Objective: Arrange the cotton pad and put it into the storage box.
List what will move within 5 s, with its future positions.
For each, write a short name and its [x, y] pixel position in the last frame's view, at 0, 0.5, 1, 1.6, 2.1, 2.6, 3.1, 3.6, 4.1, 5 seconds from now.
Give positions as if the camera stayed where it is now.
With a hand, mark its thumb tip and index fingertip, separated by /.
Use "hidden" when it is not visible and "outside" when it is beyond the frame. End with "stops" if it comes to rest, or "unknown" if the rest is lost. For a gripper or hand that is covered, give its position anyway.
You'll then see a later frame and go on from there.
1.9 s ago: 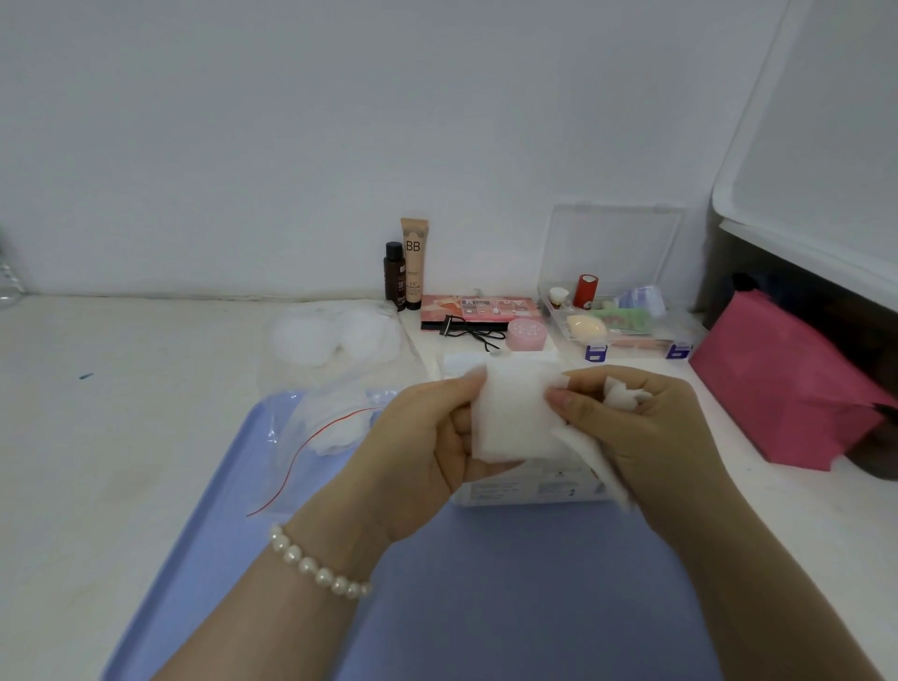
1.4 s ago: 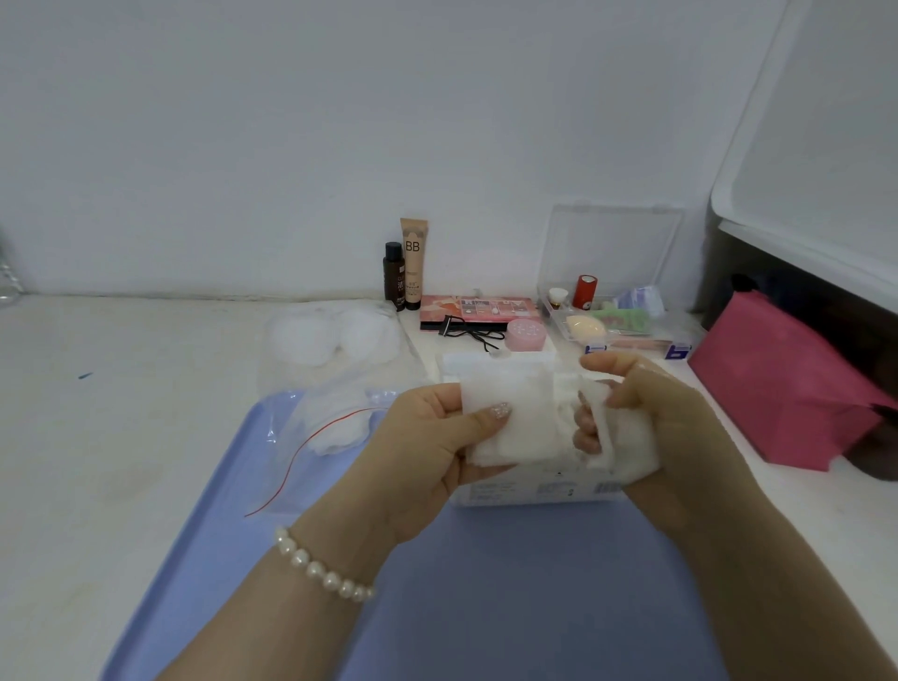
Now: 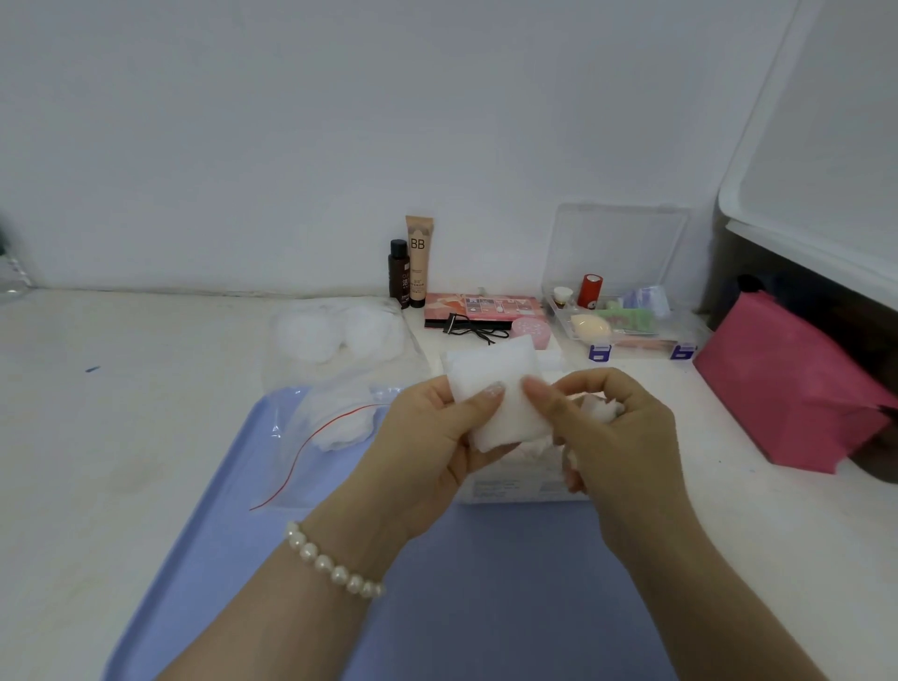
stack of white cotton pads: [497, 395] [517, 424] [519, 415] [502, 404] [506, 406] [494, 405] [490, 401] [506, 397] [527, 411] [522, 390]
left hand: [498, 388]/[516, 379] [494, 431]/[536, 405] [512, 472]/[550, 408] [503, 431]/[536, 394] [491, 387]/[523, 383] [493, 400]/[527, 381] [500, 380]/[526, 388] [489, 396]/[487, 324] [551, 389]/[531, 401] [522, 427]/[524, 365]
right hand: [527, 375]/[550, 395] [515, 396]/[547, 392] [529, 377]/[572, 364] [533, 395]/[519, 387] [518, 422]/[517, 366] [510, 424]/[506, 405] [500, 432]/[489, 406] [617, 366]/[567, 330] [531, 416]/[536, 372] [556, 370]/[538, 386]

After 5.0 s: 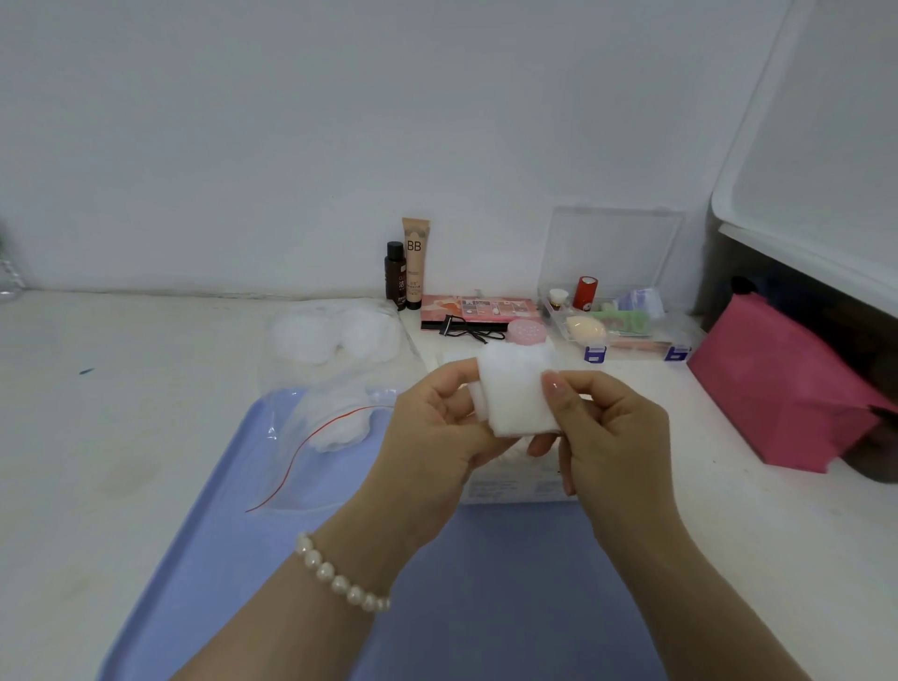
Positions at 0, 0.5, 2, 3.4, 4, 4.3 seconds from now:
stack of white cotton pads: [518, 390] [520, 403] [642, 395] hidden hidden hidden
left hand: [517, 427]/[520, 365] [517, 407]/[494, 353] [609, 456]/[618, 436] [607, 497]/[623, 447] [590, 466]/[603, 404] [603, 475]/[618, 394]
right hand: [551, 371]/[534, 386] [549, 398]/[560, 381] [643, 401]/[671, 400] [614, 437]/[621, 450] [645, 428]/[656, 431] [641, 398]/[649, 417]

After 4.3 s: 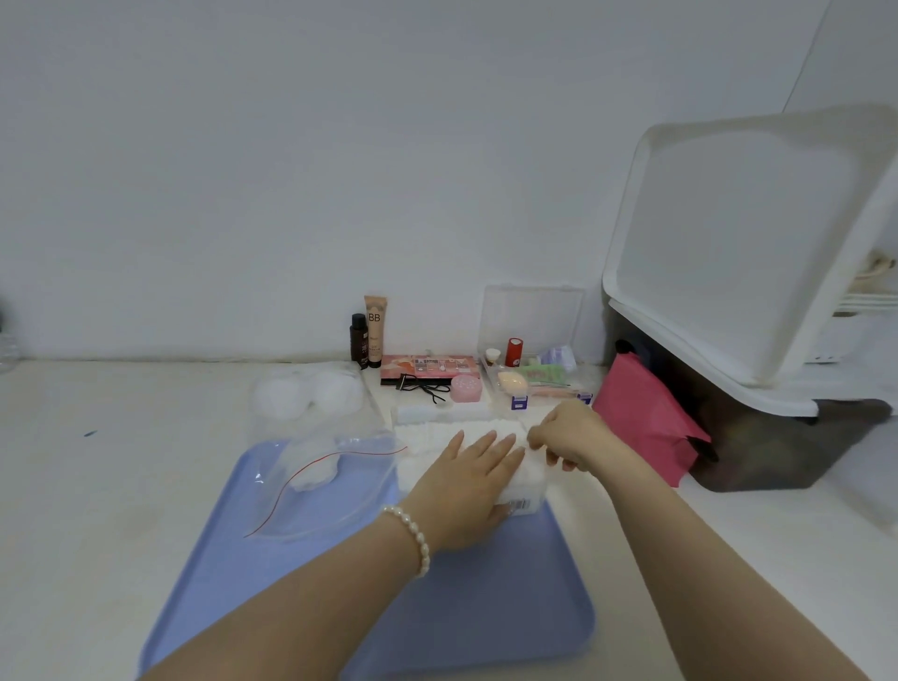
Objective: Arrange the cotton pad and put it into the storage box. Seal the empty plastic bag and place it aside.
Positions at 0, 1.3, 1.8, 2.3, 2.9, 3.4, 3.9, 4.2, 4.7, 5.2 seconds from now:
clear zip bag with red seal: [316, 442] [316, 442] [316, 442] [316, 442] [295, 339] [260, 312] [323, 371] [295, 367] [294, 380] [274, 289]
left hand: [510, 496]/[520, 435] [293, 505]/[311, 491] [301, 512]/[309, 493] [252, 503]/[237, 468] [172, 307]/[169, 306] [169, 278]/[120, 262] [267, 419]/[275, 407] [257, 419]/[256, 411] [243, 411]/[246, 391] [202, 346]/[197, 335]
right hand: [537, 438]/[543, 452] [479, 418]/[480, 400] [428, 448]/[421, 442] [368, 462]/[383, 440] [371, 292]/[366, 297] [314, 203]/[317, 189] [364, 169]/[363, 179] [327, 382]/[318, 373] [333, 369]/[327, 371] [338, 319]/[334, 314]

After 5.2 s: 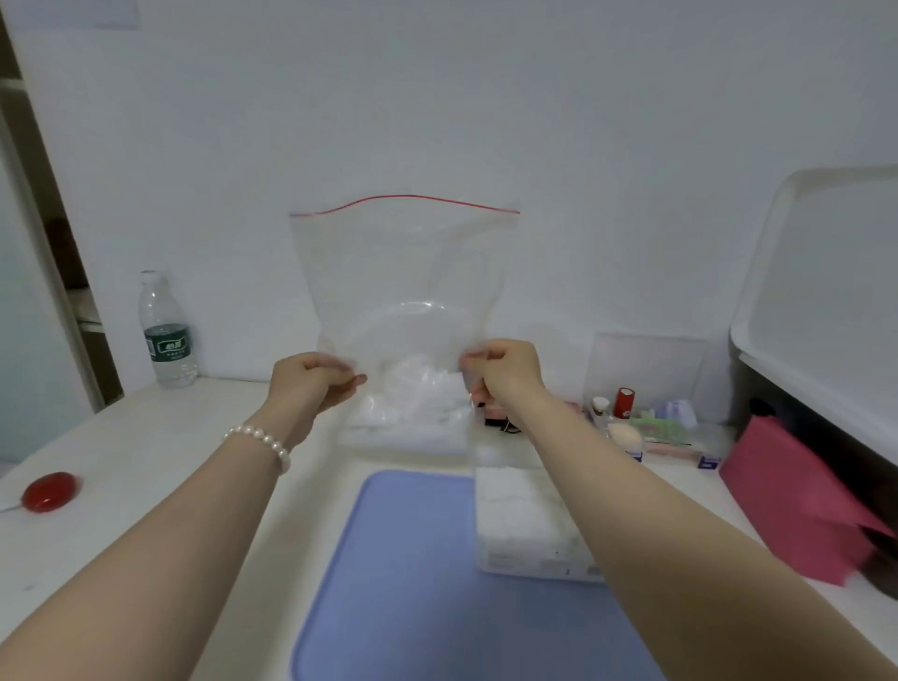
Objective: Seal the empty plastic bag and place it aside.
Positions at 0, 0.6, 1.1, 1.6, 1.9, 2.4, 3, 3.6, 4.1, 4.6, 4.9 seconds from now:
plastic cotton pad box with hinged lid: [542, 525] [542, 525] [542, 525] [542, 525] [552, 524] [554, 534] [559, 549] [546, 513] stops
clear zip bag with red seal: [407, 331] [384, 472] [404, 436] [406, 463] [391, 461] stops
left hand: [350, 380]/[348, 370] [333, 476]/[337, 491] [338, 458]/[334, 494] [390, 432]/[401, 424] [471, 455]/[473, 467] [462, 409]/[483, 444] [499, 434]/[493, 446] [523, 508]/[488, 510] [516, 504]/[462, 486] [478, 524]/[486, 508] [411, 451]/[416, 421]
right hand: [464, 362]/[461, 358] [462, 472]/[463, 487] [473, 428]/[488, 472] [583, 444]/[601, 462] [593, 471]/[603, 479] [633, 486]/[615, 459] [626, 512]/[629, 504] [565, 505]/[581, 508] [586, 507]/[618, 480] [566, 523]/[574, 554] [554, 467]/[549, 449]

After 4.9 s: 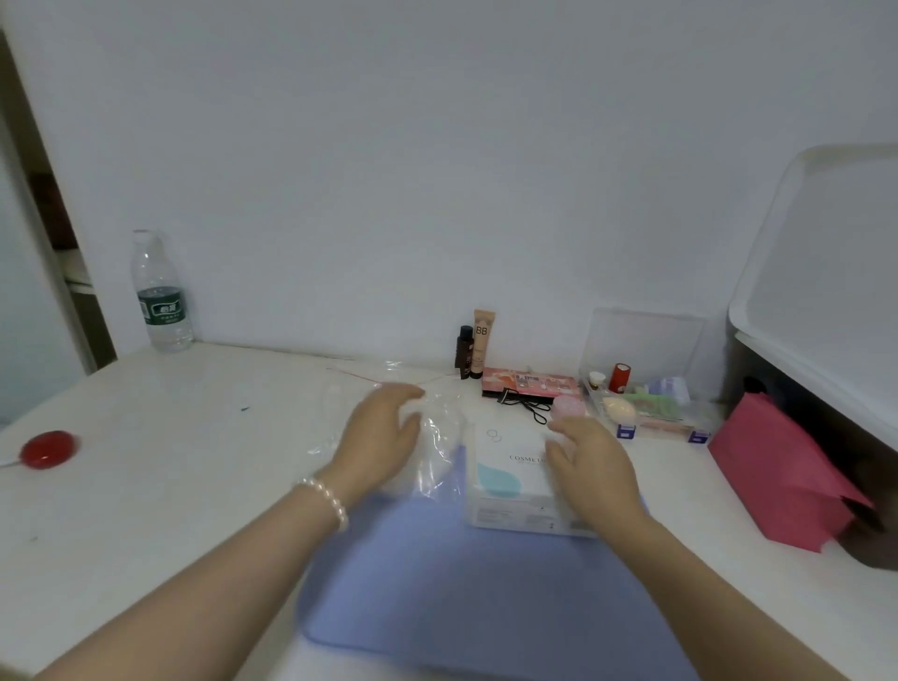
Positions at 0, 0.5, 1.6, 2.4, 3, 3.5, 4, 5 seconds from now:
clear zip bag with red seal: [393, 428] [384, 431] [370, 428] [377, 444] [397, 449] [396, 456] [396, 462] [397, 472]
left hand: [412, 417]/[417, 389] [344, 455]/[319, 437] [293, 424]/[295, 450] [316, 364]/[329, 381] [319, 385]/[330, 402] [339, 382]/[344, 391] [342, 392]/[347, 392] [348, 388]/[349, 392]
right hand: [552, 436]/[548, 419] [429, 411]/[446, 385] [448, 396]/[451, 417] [440, 362]/[435, 386] [481, 392]/[478, 410] [479, 401]/[476, 410] [481, 403]/[481, 414] [346, 398]/[363, 402]

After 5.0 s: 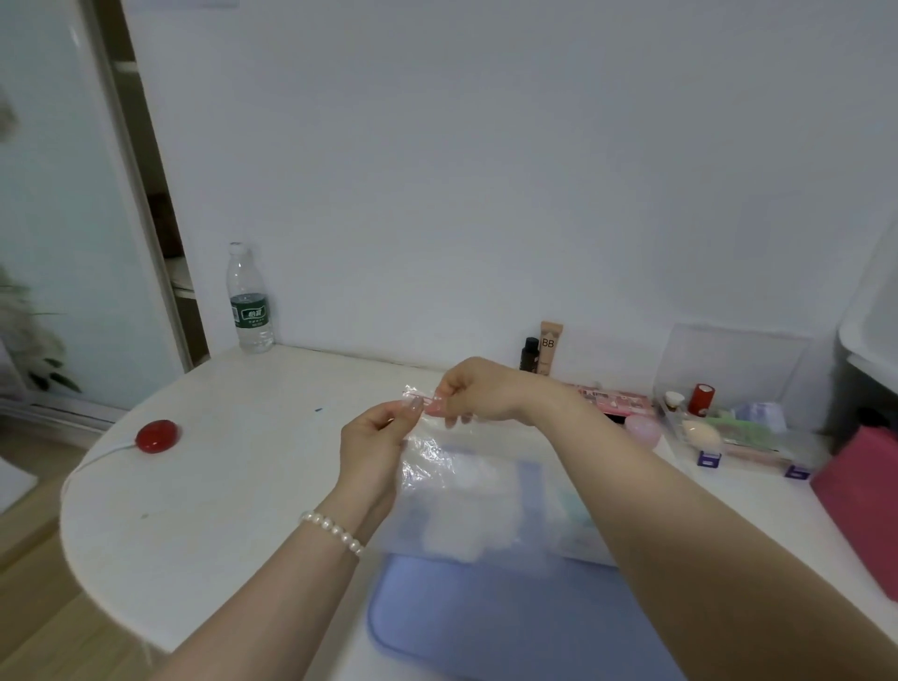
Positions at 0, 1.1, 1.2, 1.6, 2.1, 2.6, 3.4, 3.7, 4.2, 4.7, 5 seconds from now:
clear zip bag with red seal: [470, 486] [470, 487] [467, 485] [466, 490] [455, 490] [457, 495] [454, 513] [452, 515] [449, 484] [471, 419] [467, 408]
left hand: [422, 398]/[423, 402] [420, 403]/[417, 415] [414, 402]/[410, 411] [416, 408]/[413, 417] [398, 407]/[395, 413] [395, 420]/[394, 421] [393, 406]/[382, 400] [431, 507]/[449, 480] [403, 556]/[429, 464] [417, 424]/[417, 426] [429, 440]/[424, 420]
right hand: [421, 408]/[435, 413] [453, 412]/[460, 422] [459, 415]/[468, 424] [470, 417]/[481, 427] [495, 422]/[505, 430] [519, 429]/[530, 431] [512, 415]/[536, 392] [477, 578]/[464, 513] [517, 507]/[479, 479] [522, 387]/[518, 379] [512, 342]/[511, 372]

